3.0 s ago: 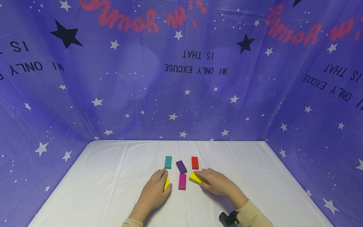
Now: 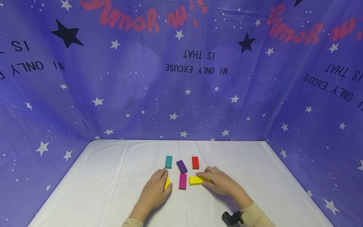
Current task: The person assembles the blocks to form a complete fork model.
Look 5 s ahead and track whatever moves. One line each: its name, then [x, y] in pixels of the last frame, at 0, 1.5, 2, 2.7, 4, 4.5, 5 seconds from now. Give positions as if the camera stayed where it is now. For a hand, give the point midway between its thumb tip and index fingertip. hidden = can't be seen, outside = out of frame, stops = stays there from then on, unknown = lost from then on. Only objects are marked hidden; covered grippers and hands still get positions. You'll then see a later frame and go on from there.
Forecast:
long yellow block: [166, 181] [166, 181] [166, 181] [165, 180] [166, 181] [166, 181] [176, 183]

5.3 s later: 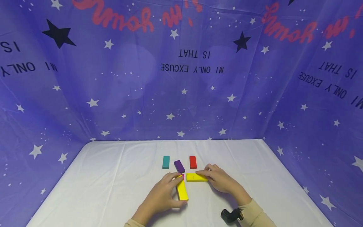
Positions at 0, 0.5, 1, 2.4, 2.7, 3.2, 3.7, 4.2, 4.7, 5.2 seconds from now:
long yellow block: [181, 189] [192, 194] [197, 195] stops
left hand: [184, 190] [196, 197] [200, 198] stops

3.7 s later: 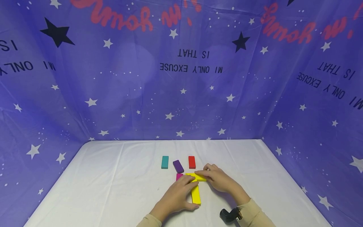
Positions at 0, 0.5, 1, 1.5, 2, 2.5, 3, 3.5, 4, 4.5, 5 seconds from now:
right hand: [199, 177] [199, 177] [199, 177] [199, 177] [199, 176] [194, 178] [193, 180] stops

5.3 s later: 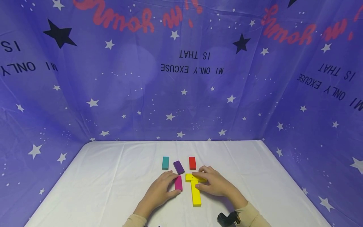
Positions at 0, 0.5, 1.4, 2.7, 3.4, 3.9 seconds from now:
magenta block: [178, 183] [181, 187] [197, 214] stops
left hand: [178, 185] [182, 189] [200, 216] stops

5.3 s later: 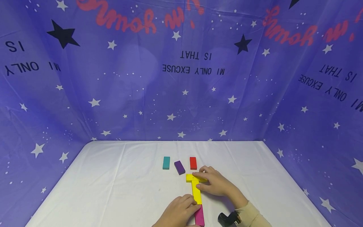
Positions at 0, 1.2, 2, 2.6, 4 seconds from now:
left hand: [202, 218] [201, 218] [196, 198] [195, 188] unknown
right hand: [194, 181] [193, 181] [199, 173] [200, 165] [193, 164]

